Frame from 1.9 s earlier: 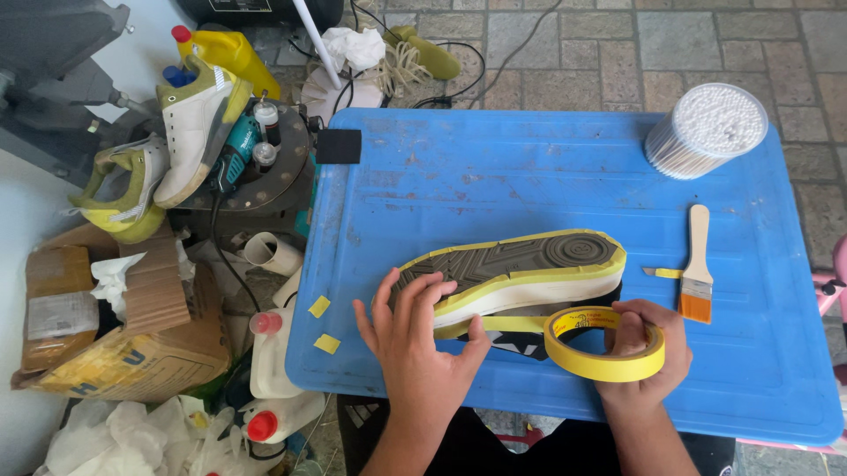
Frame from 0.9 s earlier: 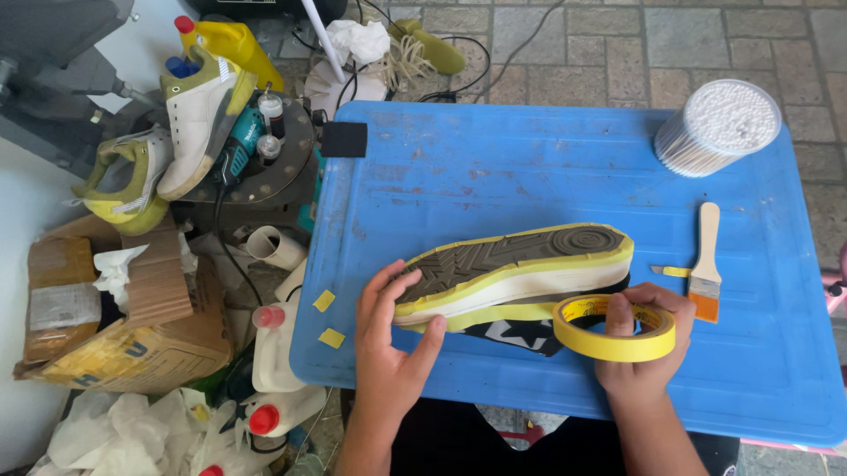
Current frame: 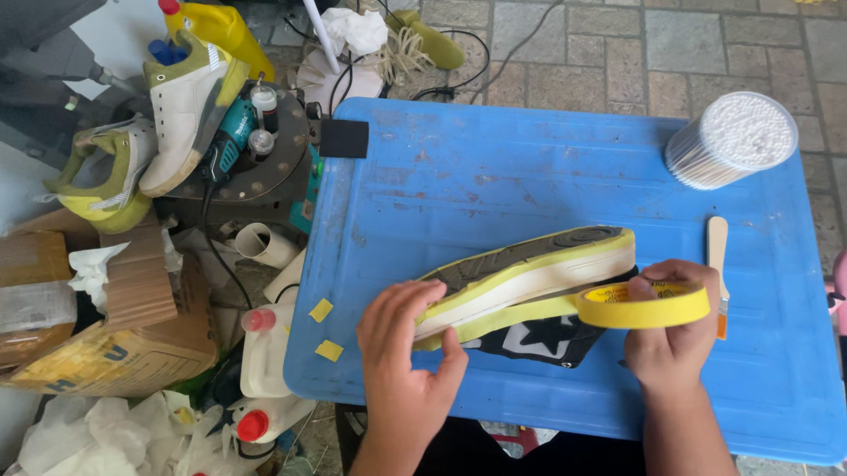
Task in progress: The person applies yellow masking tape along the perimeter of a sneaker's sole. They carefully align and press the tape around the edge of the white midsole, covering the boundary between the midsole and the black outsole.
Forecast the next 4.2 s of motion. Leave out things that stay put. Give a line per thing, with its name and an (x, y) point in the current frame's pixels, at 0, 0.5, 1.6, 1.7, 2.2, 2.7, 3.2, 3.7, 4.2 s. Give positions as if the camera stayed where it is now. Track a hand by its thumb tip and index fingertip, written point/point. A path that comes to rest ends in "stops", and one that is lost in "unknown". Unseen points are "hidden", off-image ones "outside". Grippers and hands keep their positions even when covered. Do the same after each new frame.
black sneaker with taped white midsole: (519, 291) (532, 302) stops
roll of yellow masking tape: (643, 303) (640, 366) (627, 362) (627, 358) (626, 358) (624, 358) (624, 370) (626, 367) (674, 357)
left hand: (452, 332)/(437, 289) (505, 354)/(486, 319) (515, 343)/(488, 324) (516, 344)/(487, 320) (517, 341)/(489, 318) (516, 344)/(490, 320) (518, 345)/(491, 323) (524, 341)/(503, 320) (523, 342)/(502, 323)
right hand: (643, 282)/(653, 280) (649, 331)/(678, 323) (649, 328)/(668, 323) (646, 323)/(661, 322) (647, 324)/(663, 322) (647, 324)/(661, 321) (639, 321)/(637, 309) (652, 321)/(647, 315) (708, 326)/(702, 318)

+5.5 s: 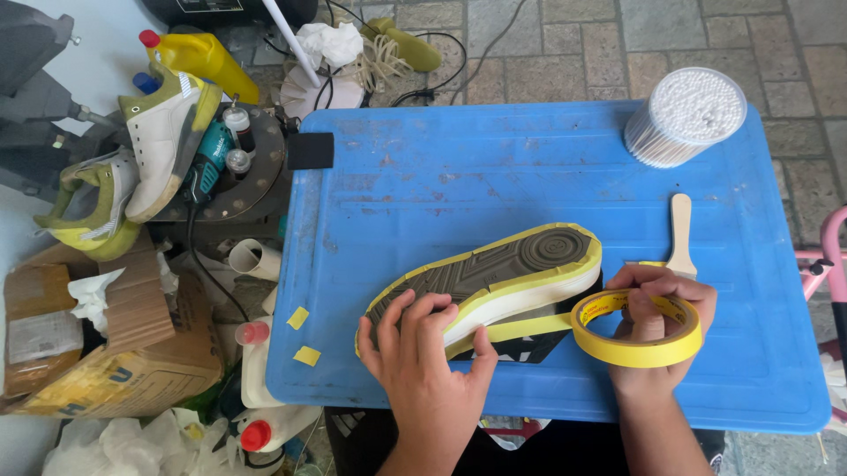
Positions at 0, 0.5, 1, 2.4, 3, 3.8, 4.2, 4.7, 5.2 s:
roll of yellow masking tape: (637, 328) (632, 327) (628, 322) (626, 329) (621, 330) (623, 332) (620, 338) (618, 346) (613, 338)
left hand: (479, 330)/(450, 314) (481, 328)/(463, 298) (476, 332)/(462, 297) (483, 322)/(463, 298) (483, 318)/(459, 292) (475, 324)/(466, 292) (493, 321)/(476, 282) (497, 323)/(477, 289) (492, 318)/(475, 287)
right hand: (640, 294)/(658, 292) (640, 295)/(660, 292) (640, 290)/(643, 273) (651, 297)/(636, 292) (647, 297)/(633, 292) (627, 300)/(642, 294) (604, 305)/(654, 304) stops

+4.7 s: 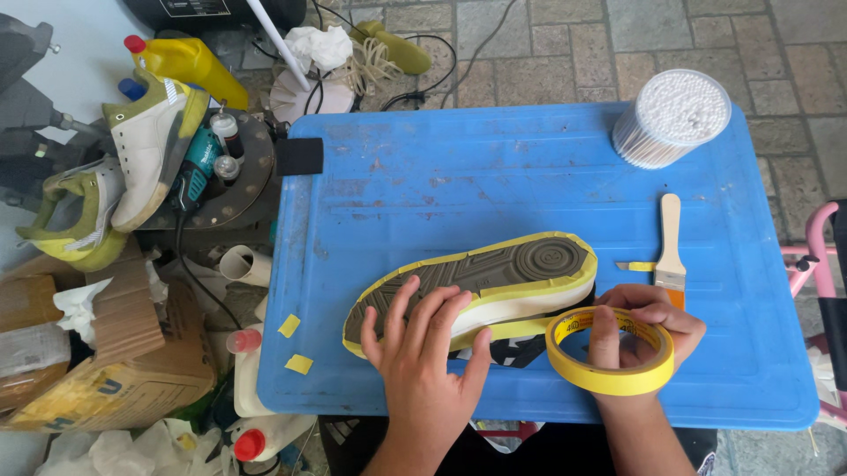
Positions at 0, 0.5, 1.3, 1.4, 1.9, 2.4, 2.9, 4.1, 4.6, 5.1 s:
left hand: (488, 330)/(466, 296) (482, 326)/(465, 294) (483, 322)/(463, 290) (484, 323)/(464, 292) (474, 325)/(464, 288) (494, 322)/(463, 290) (493, 322)/(464, 294) (493, 322)/(478, 282) stops
right hand: (597, 309)/(649, 313) (596, 307)/(644, 311) (597, 306)/(641, 309) (597, 306)/(641, 310) (597, 304)/(644, 307) (606, 306)/(650, 294) (609, 305)/(648, 310) (618, 314)/(636, 315) stops

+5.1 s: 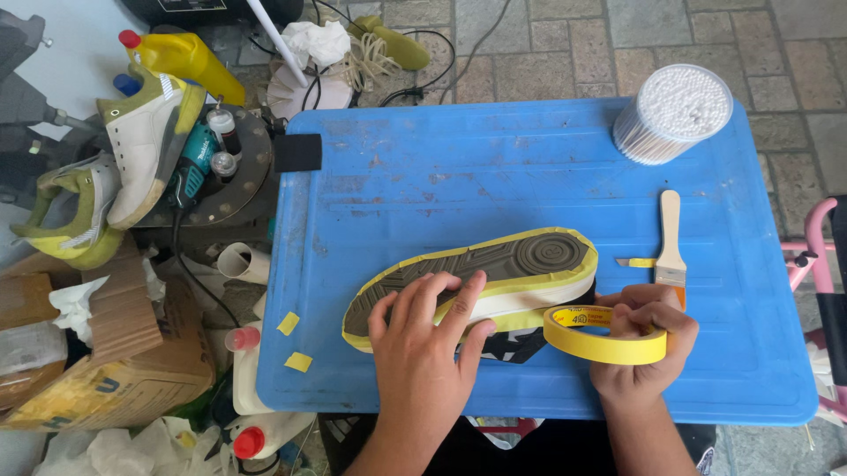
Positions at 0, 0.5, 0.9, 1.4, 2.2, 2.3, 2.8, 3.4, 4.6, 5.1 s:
roll of yellow masking tape: (605, 335) (605, 333) (604, 335) (606, 335) (612, 340) (612, 339) (621, 339) (623, 329) (631, 321) (632, 320)
left hand: (491, 328)/(479, 276) (489, 331)/(476, 275) (490, 325)/(478, 278) (523, 382)/(524, 329) (544, 437)/(559, 400) (549, 421)/(565, 388) (528, 321)/(536, 276) (523, 317)/(534, 274) (505, 316)/(533, 267) (519, 315)/(533, 270)
right hand: (623, 307)/(643, 308) (623, 307)/(645, 309) (620, 308)/(643, 309) (622, 309)/(644, 307) (628, 310)/(658, 309) (627, 309)/(656, 308) (635, 310)/(658, 309) (638, 305)/(659, 301) (645, 298)/(665, 294) (622, 294)/(674, 288)

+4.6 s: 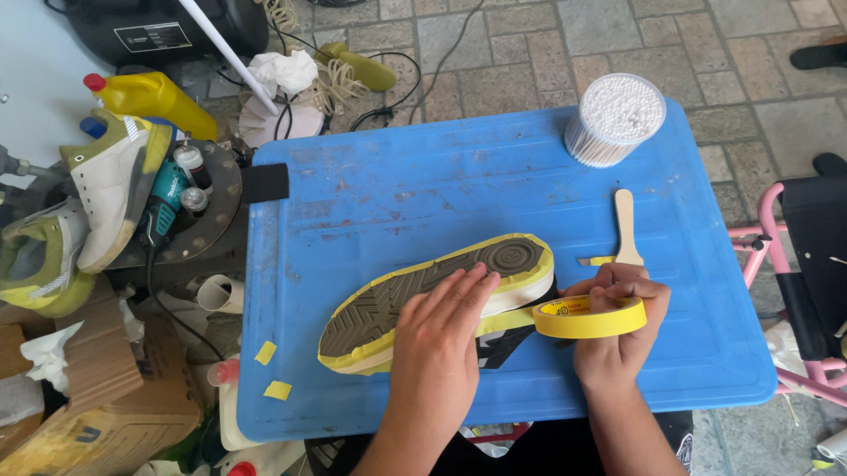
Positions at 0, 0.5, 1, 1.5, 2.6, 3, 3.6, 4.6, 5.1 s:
roll of yellow masking tape: (589, 316) (589, 315) (587, 306) (583, 300) (586, 304) (571, 324) (586, 333) (591, 317) (587, 337)
left hand: (469, 321)/(489, 273) (481, 319)/(489, 275) (499, 313)/(492, 277) (499, 314)/(491, 277) (501, 310)/(489, 273) (486, 320)/(483, 282) (497, 322)/(484, 284) (500, 319)/(483, 277) (498, 334)/(482, 284)
right hand: (600, 293)/(616, 287) (579, 291)/(623, 282) (594, 284)/(592, 268) (599, 283)/(592, 270) (599, 283)/(596, 272) (586, 304)/(581, 287) (601, 311)/(602, 297) (607, 300)/(603, 291) (585, 326)/(609, 315)

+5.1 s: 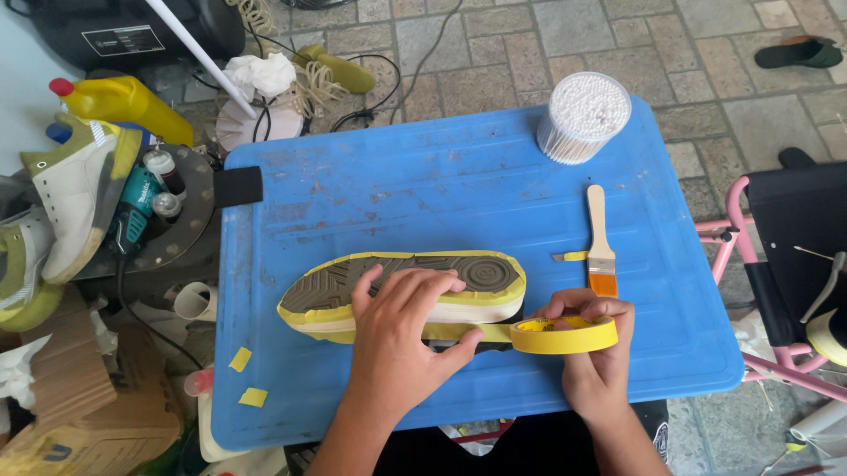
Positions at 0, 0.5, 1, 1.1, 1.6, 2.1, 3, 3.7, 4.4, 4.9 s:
left hand: (474, 334)/(457, 285) (478, 331)/(460, 287) (478, 326)/(460, 285) (478, 324)/(462, 285) (447, 324)/(459, 285) (495, 337)/(479, 275) (488, 324)/(478, 277) (487, 336)/(476, 284) (491, 330)/(478, 280) (478, 331)/(479, 282)
right hand: (562, 324)/(585, 312) (568, 319)/(592, 307) (575, 314)/(593, 307) (576, 313)/(594, 306) (571, 314)/(594, 305) (572, 312)/(597, 302) (573, 311)/(601, 302) (562, 326)/(590, 316) (572, 320)/(597, 311) (574, 318)/(600, 309)

